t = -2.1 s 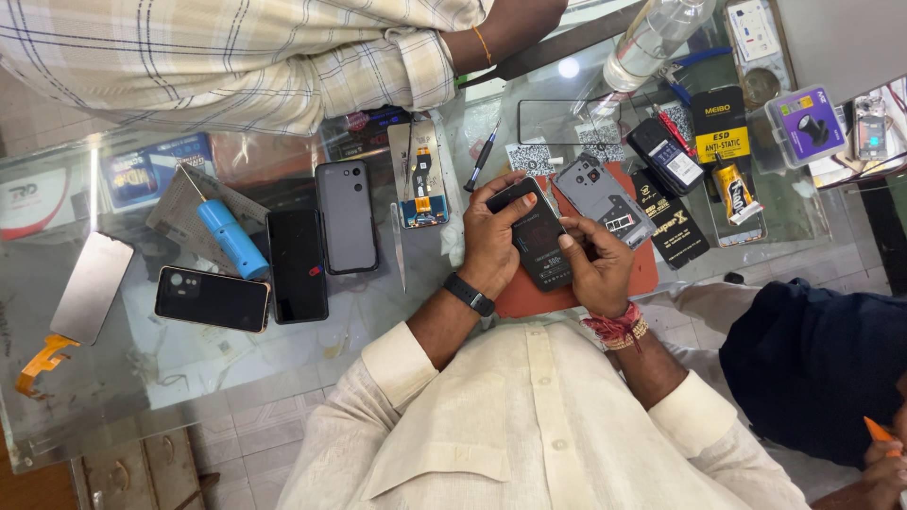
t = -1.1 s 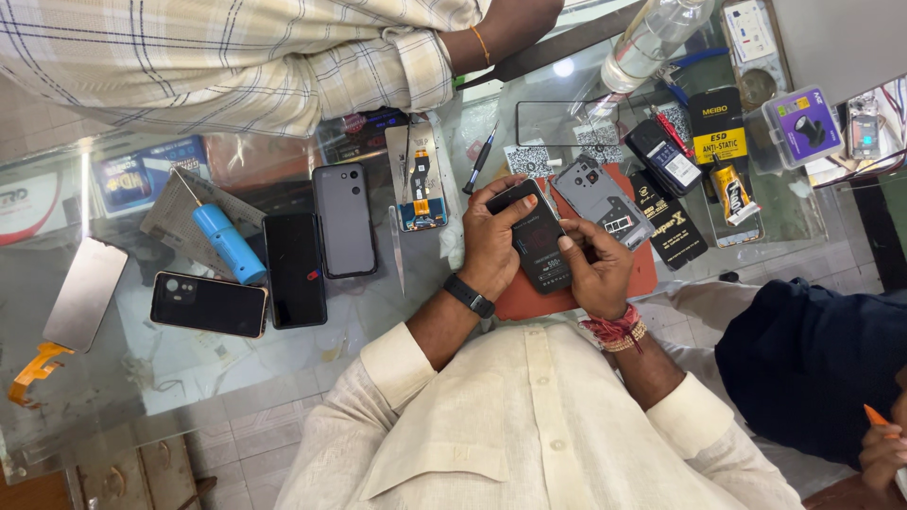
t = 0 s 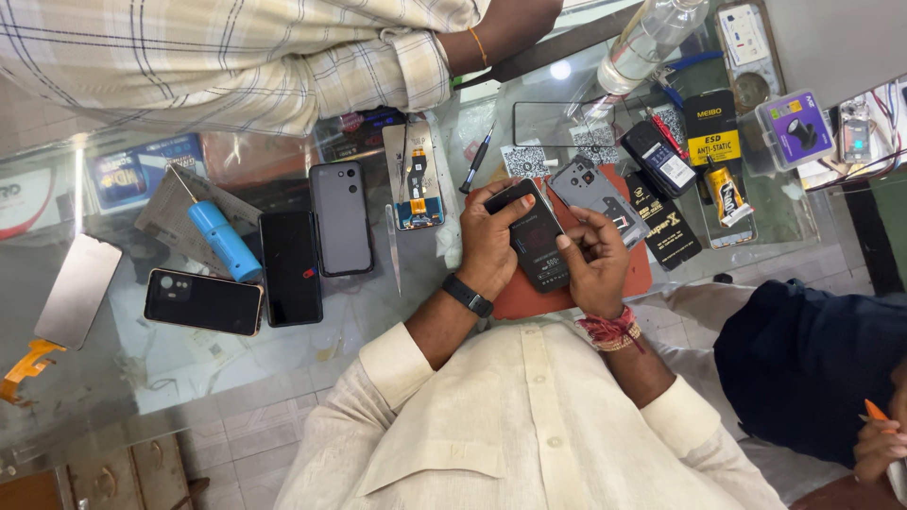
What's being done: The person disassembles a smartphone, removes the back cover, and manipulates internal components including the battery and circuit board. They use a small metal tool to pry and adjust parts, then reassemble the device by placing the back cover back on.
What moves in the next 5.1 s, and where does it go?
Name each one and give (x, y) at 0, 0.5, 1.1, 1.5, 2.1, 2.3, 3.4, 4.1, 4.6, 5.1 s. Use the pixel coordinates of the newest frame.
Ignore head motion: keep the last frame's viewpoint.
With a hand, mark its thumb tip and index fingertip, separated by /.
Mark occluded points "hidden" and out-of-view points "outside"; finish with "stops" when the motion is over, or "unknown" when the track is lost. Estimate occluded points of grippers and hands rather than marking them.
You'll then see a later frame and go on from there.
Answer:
opened smartphone with black screen: (533, 235) (533, 235) (535, 237) (538, 235) (547, 240) (546, 243) (532, 257) (533, 262) (558, 244) (555, 241)
left hand: (531, 193)/(521, 176) (532, 192)/(523, 176) (530, 190)/(526, 180) (528, 192)/(528, 184) (527, 216)/(531, 186) (526, 219)/(529, 196) (514, 250)/(523, 237) (513, 251)/(524, 227) (535, 229)/(528, 192) (540, 215)/(530, 186)
right hand: (558, 236)/(572, 206) (558, 234)/(573, 203) (559, 235)/(576, 204) (566, 238)/(589, 205) (578, 242)/(606, 202) (575, 244)/(602, 204) (556, 287)/(547, 273) (558, 289)/(572, 294) (578, 258)/(619, 242) (576, 251)/(614, 232)

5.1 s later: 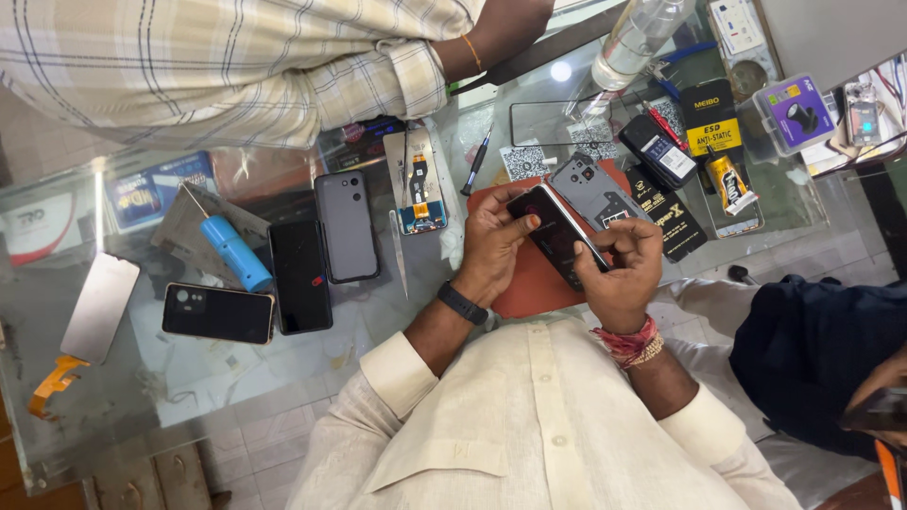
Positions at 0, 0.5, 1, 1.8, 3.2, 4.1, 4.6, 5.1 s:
opened smartphone with black screen: (558, 237) (561, 234) (554, 230) (554, 226) (536, 234) (512, 232) stops
left hand: (542, 212)/(530, 183) (547, 208)/(529, 178) (544, 204)/(520, 173) (537, 204)/(526, 179) (533, 230)/(515, 184) (523, 226)/(501, 201) (528, 228)/(503, 193) (540, 236)/(504, 193)
right hand: (580, 245)/(617, 224) (589, 238)/(612, 215) (583, 234)/(591, 217) (567, 259)/(571, 233) (611, 283)/(598, 265) (560, 286)/(552, 269) (563, 286)/(558, 270) (567, 287)/(564, 273)

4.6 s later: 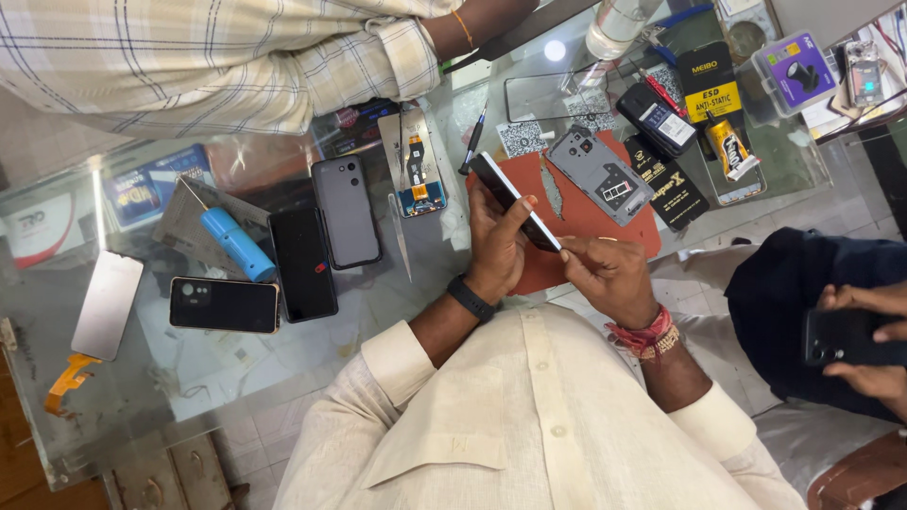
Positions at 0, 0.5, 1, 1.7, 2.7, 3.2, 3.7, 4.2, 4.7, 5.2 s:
opened smartphone with black screen: (516, 203) (520, 206) (522, 208) (520, 201) (526, 202) (526, 199) (535, 195) (542, 204) (550, 205) (566, 219)
left hand: (529, 199)/(502, 166) (541, 207)/(503, 167) (545, 210)/(508, 171) (542, 202)/(504, 164) (540, 205)/(504, 155) (541, 204)/(508, 155) (570, 220)/(521, 154) (572, 232)/(521, 162) (569, 228)/(533, 168) (554, 227)/(561, 186)
right hand: (567, 256)/(561, 240) (571, 257)/(567, 243) (572, 258)/(571, 250) (572, 253)/(566, 237) (567, 246)/(568, 237) (565, 231)/(563, 224) (567, 206)/(566, 188) (575, 204)/(569, 179) (593, 219)/(586, 204) (600, 232)/(584, 205)

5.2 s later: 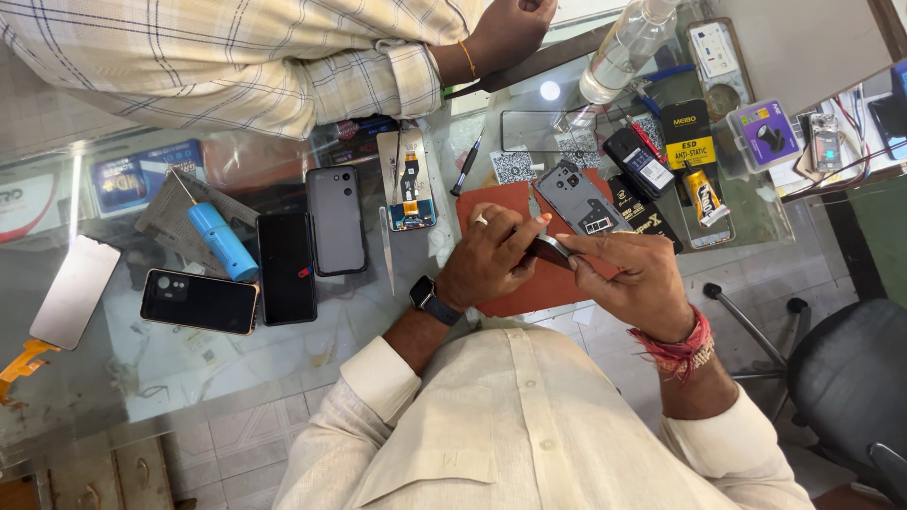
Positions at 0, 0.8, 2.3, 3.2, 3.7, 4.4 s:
opened smartphone with black screen: (546, 248) (528, 243) (525, 250) (537, 250) (537, 246) (518, 231)
left hand: (534, 255)/(544, 216) (538, 253)/(571, 242) (527, 250)/(511, 230) (538, 253)/(530, 230) (533, 248)/(532, 229) (542, 257)/(512, 188)
right hand: (577, 263)/(563, 236) (586, 274)/(577, 258) (566, 279)/(561, 264) (567, 272)/(566, 264) (552, 254)/(550, 244) (539, 244)/(545, 240)

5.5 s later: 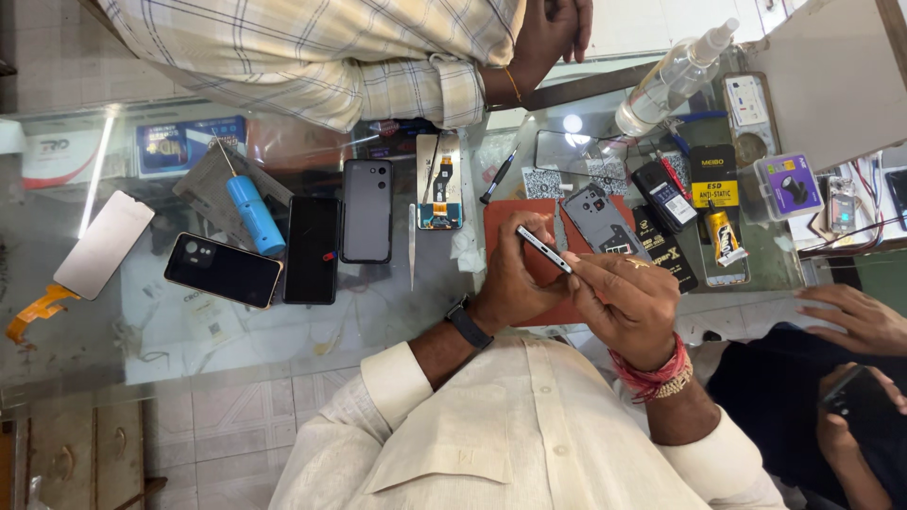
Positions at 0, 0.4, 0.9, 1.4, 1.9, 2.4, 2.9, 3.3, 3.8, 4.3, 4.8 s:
opened smartphone with black screen: (543, 254) (548, 266) (552, 269) (551, 265) (549, 253) (539, 246) (536, 243) (540, 250) (543, 252) (542, 264) (535, 257)
left hand: (577, 279)/(540, 221) (571, 277)/(543, 233) (564, 279)/(547, 235) (558, 277)/(563, 238) (562, 264)/(571, 235) (553, 263)/(566, 233) (551, 258)/(574, 240) (562, 269)/(577, 248) (571, 280)/(592, 261) (568, 270)/(583, 249) (481, 223)/(522, 196)
right hand: (575, 271)/(572, 253) (579, 286)/(579, 276) (582, 293)/(580, 279) (577, 288)/(573, 265) (575, 278)/(577, 269) (568, 270)/(572, 262) (571, 277)/(573, 265) (574, 285)/(577, 274) (583, 292)/(588, 290) (573, 301)/(575, 280) (561, 298)/(559, 288)

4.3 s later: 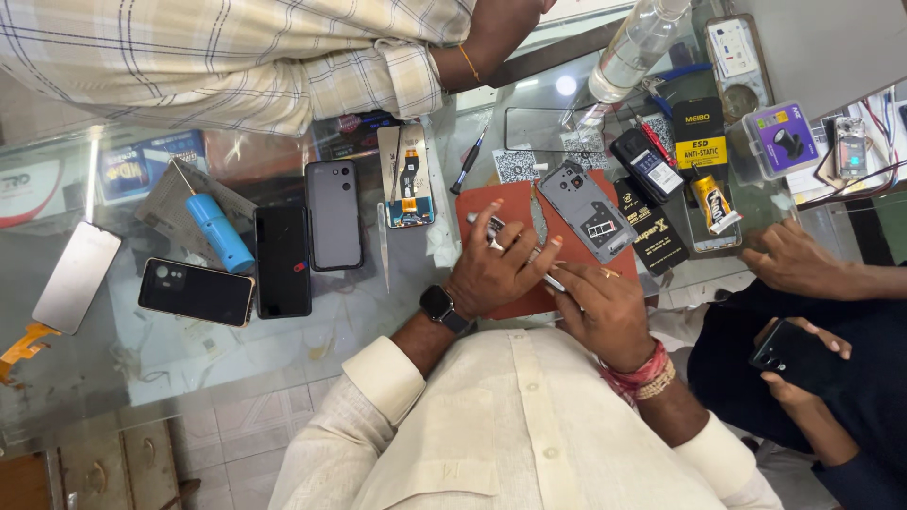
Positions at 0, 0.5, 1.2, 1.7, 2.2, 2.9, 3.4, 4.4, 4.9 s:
opened smartphone with black screen: (516, 252) (508, 246) (498, 241) (493, 240) (496, 241) (517, 250) (515, 259) (509, 251) (507, 251)
left hand: (545, 255)/(557, 233) (449, 216)/(491, 180) (442, 199)/(470, 172) (427, 206)/(480, 162) (423, 211)/(482, 168) (459, 200)/(498, 181) (486, 232)/(472, 184) (459, 246)/(476, 226) (459, 244)/(470, 230)
right hand: (551, 288)/(550, 268) (536, 288)/(532, 278) (529, 292)/(523, 272) (513, 304)/(514, 281) (518, 308)/(513, 286) (520, 296)/(560, 231) (521, 304)/(561, 241) (528, 242)/(519, 232) (525, 228)/(514, 221)

